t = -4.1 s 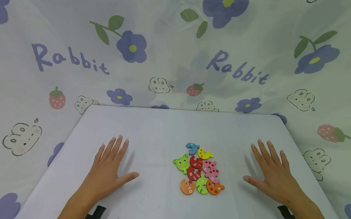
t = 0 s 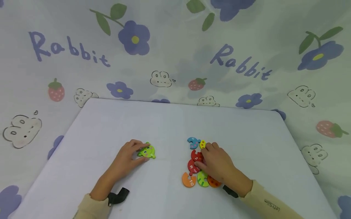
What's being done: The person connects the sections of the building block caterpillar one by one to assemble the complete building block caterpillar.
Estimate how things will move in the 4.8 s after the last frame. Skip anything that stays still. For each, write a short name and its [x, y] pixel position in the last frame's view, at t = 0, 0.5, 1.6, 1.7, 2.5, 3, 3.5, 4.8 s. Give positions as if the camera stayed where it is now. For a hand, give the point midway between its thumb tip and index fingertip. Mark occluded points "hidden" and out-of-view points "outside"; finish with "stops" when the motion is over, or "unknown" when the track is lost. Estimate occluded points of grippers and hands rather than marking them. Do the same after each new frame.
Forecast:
red number 2 block: [196, 156] [196, 156] [195, 154] [194, 153] [166, 153] [157, 155] stops
right hand: [197, 164] [193, 162] [191, 159] [190, 158] [161, 157] [151, 160] [153, 160] [175, 160]

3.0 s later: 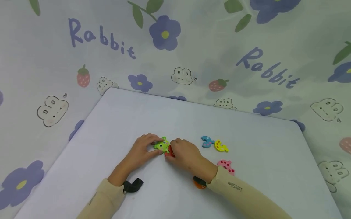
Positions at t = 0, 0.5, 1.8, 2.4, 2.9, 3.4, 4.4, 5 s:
orange block with red dots: [227, 185] [227, 185] [227, 185] [227, 185] [229, 185] [230, 184] [238, 187] [243, 181]
right hand: [166, 155] [167, 154] [190, 157] [232, 170] [228, 193] [228, 191] [232, 190] [238, 184]

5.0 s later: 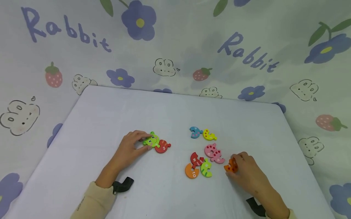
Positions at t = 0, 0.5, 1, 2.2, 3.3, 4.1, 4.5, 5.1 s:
orange block with red dots: [231, 166] [232, 162] [232, 160] [185, 142] [172, 146] stops
right hand: [227, 169] [227, 166] [228, 163] [180, 143] [165, 149] [178, 148] [195, 146] [210, 149]

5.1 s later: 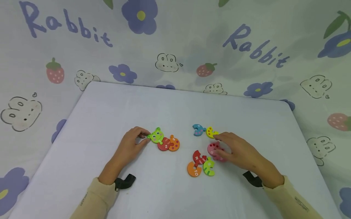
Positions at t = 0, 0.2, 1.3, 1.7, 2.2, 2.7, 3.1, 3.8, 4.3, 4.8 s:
pink block with red dots: [219, 156] [219, 156] [223, 154] [223, 154] [225, 153] [225, 152] [226, 153] [227, 151] stops
right hand: [213, 148] [215, 150] [221, 157] [218, 158] [221, 156] [221, 156] [222, 155] [224, 156] [223, 152] [223, 152]

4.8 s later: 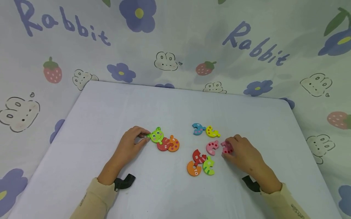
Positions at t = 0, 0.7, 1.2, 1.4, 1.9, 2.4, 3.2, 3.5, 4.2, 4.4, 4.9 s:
pink block with red dots: [228, 148] [187, 132] [174, 133] stops
right hand: [223, 150] [183, 136] [169, 138] [168, 140] [168, 139] [175, 133] [204, 125] [208, 131] [206, 144] [204, 146] [203, 144]

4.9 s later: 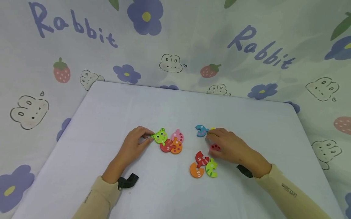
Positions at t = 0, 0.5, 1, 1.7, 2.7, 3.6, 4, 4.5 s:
green striped block: [211, 169] [211, 169] [211, 169] [211, 171] [220, 183] [213, 162] [195, 138] [181, 129]
right hand: [206, 146] [205, 136] [204, 143] [207, 178] [213, 183] [210, 165] [193, 142] [176, 132]

